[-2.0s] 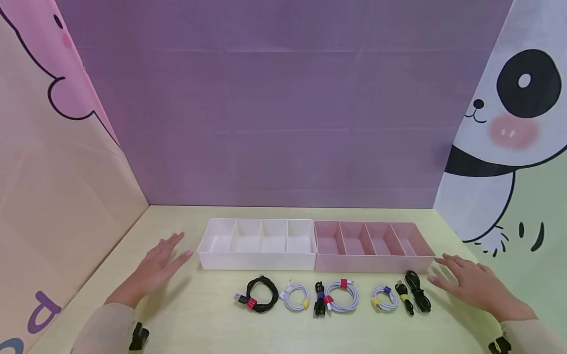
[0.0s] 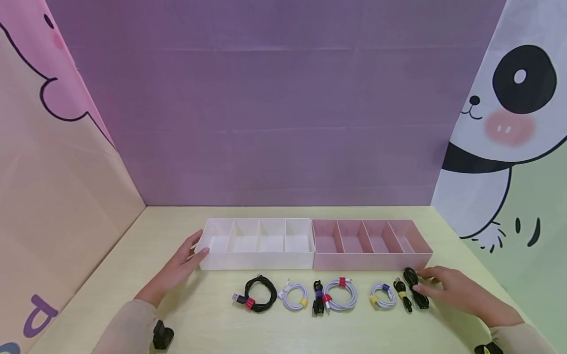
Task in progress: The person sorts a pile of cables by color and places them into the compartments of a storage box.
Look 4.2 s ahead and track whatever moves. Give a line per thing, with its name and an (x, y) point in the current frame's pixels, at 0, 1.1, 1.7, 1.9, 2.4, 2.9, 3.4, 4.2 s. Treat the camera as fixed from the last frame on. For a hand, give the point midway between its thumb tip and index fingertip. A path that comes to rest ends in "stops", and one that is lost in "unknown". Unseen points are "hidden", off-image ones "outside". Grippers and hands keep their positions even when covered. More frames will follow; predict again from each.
large bundled black cable: (415, 288) (415, 288) (417, 286) (418, 285) (418, 281) (417, 280) (416, 277) (418, 263)
right hand: (404, 279) (401, 286) (403, 284) (405, 281) (406, 278) (405, 277) (405, 275) (407, 265)

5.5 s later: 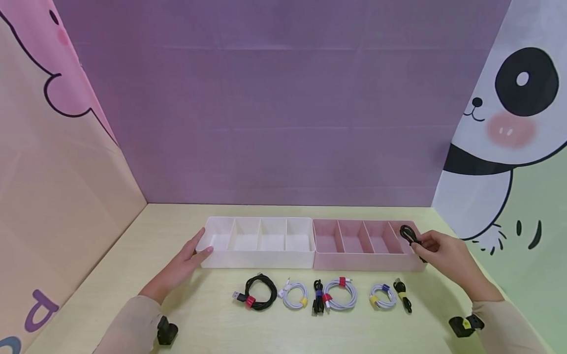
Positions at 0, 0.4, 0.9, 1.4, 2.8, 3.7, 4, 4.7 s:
large bundled black cable: (413, 241) (412, 238) (412, 236) (412, 234) (407, 244) (401, 244) stops

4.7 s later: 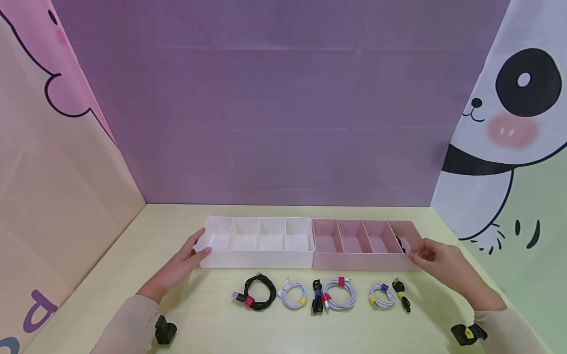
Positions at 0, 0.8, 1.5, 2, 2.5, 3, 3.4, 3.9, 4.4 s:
black cable with yellow tie: (401, 295) (401, 295) (401, 295) (401, 295) (402, 294) (403, 292) (402, 289) (403, 283) (404, 277)
right hand: (399, 254) (393, 272) (392, 285) (391, 289) (391, 292) (392, 290) (390, 287) (391, 282) (392, 276)

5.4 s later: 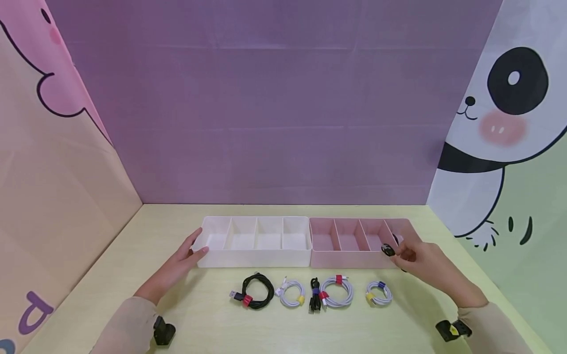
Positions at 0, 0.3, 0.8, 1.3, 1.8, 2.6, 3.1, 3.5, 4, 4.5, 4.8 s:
black cable with yellow tie: (394, 257) (391, 253) (388, 245) (385, 240) (383, 237) (382, 235) (381, 238) (371, 245) stops
right hand: (383, 257) (381, 253) (378, 247) (376, 241) (374, 237) (371, 235) (370, 233) (369, 234) (364, 238) (356, 244) (349, 251)

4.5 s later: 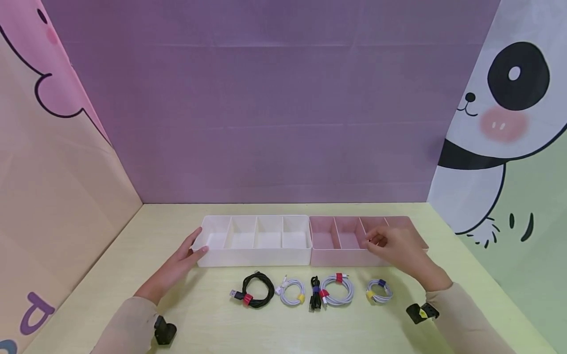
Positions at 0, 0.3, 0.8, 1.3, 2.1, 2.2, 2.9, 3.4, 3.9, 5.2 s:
black cable with blue tie: (315, 292) (315, 292) (315, 292) (315, 292) (315, 293) (314, 293) (313, 291) (314, 290) (312, 286) (312, 272)
right hand: (356, 242) (349, 250) (332, 263) (314, 272) (306, 279) (307, 280) (306, 284) (307, 284) (303, 281) (303, 269)

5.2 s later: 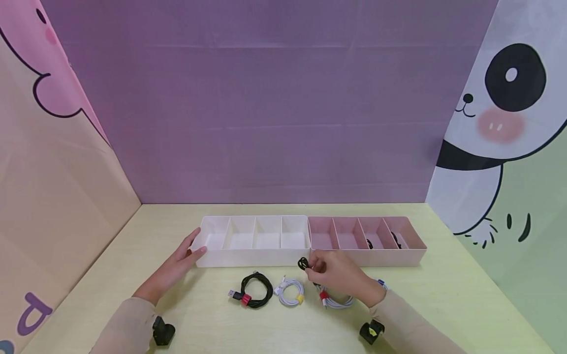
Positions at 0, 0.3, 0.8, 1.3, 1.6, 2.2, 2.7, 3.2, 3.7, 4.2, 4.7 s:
black cable with blue tie: (311, 272) (312, 269) (313, 267) (317, 262) (321, 255) (332, 244) (339, 237) (347, 231) (350, 227) stops
right hand: (301, 269) (302, 266) (302, 264) (306, 259) (310, 253) (322, 243) (329, 235) (336, 231) (339, 226) stops

